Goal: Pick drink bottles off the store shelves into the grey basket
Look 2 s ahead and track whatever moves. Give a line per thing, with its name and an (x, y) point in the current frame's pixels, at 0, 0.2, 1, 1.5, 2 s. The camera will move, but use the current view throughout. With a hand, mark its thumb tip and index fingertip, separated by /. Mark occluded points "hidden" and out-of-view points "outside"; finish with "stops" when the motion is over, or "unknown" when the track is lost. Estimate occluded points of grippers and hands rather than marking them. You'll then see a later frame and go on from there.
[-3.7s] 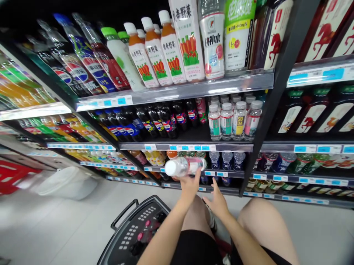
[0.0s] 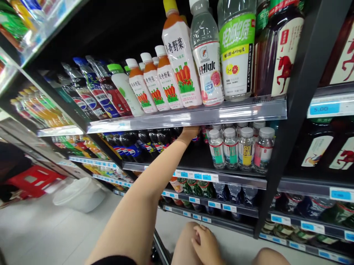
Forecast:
left hand: (203, 127)/(200, 121) (183, 153)/(177, 141) (176, 158)/(167, 156) (190, 148)/(182, 148) (198, 143)/(199, 141)
right hand: (196, 241)/(192, 231) (199, 242)/(195, 232) (199, 246)/(198, 233) (201, 247)/(199, 233) (204, 241)/(203, 230)

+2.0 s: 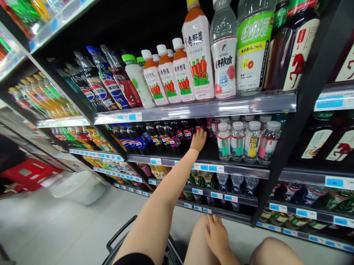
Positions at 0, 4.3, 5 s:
black Pepsi bottle with pink label: hidden (149, 264) (158, 264)
left hand: (203, 137)/(204, 134) outside outside/(159, 263)
right hand: (209, 226)/(207, 216) (201, 254)/(199, 243) (198, 245)/(196, 237)

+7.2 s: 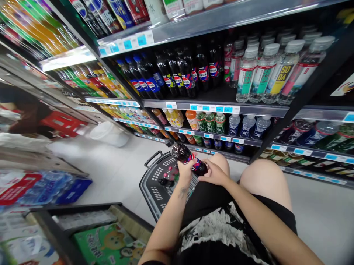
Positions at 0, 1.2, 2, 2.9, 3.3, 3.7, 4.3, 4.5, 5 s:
black Pepsi bottle with pink label: (189, 160) (200, 157) (204, 100) (199, 73) (201, 72) (200, 71) (198, 72) (199, 72) (197, 74)
left hand: (197, 158)/(191, 152) (215, 164)/(211, 162) (216, 109)/(209, 110) (208, 84)/(197, 81) (220, 99)/(224, 94) (208, 92)/(212, 94) (206, 93)/(207, 93) (206, 93)/(207, 93) (182, 165)/(185, 157)
right hand: (198, 180)/(199, 162) (212, 165)/(213, 155) (210, 171)/(212, 155) (213, 170)/(214, 155) stops

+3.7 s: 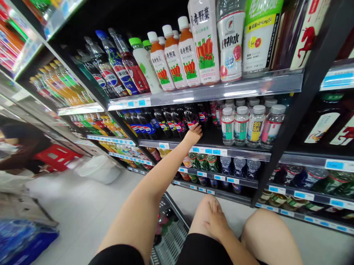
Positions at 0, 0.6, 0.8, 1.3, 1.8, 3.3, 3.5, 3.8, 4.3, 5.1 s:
black Pepsi bottle with lime-yellow label: (151, 240) (151, 240) (151, 240) (151, 240) (151, 240) hidden hidden hidden hidden (197, 128)
left hand: (200, 136)/(203, 136) (197, 136)/(199, 136) (198, 136)/(199, 135) (172, 216)/(177, 203) outside unknown

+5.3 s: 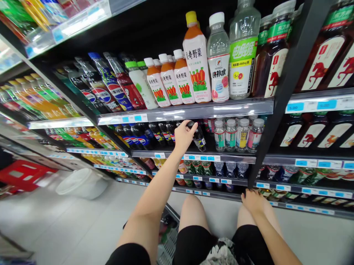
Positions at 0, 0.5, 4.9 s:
black Pepsi bottle with lime-yellow label: (197, 137) (168, 149) hidden
left hand: (197, 124)/(194, 124) (157, 136)/(157, 137) unknown

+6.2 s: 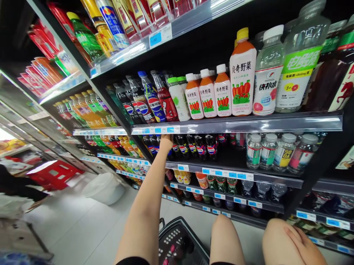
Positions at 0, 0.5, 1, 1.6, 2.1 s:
left hand: (172, 136)/(174, 132) (181, 141)/(178, 131) (189, 147)/(189, 132) (199, 153)/(194, 133) (203, 154)/(203, 134)
right hand: (289, 230)/(287, 228) (287, 228)/(288, 226) (285, 225)/(286, 225) (287, 226)/(288, 225) (293, 228)/(294, 227)

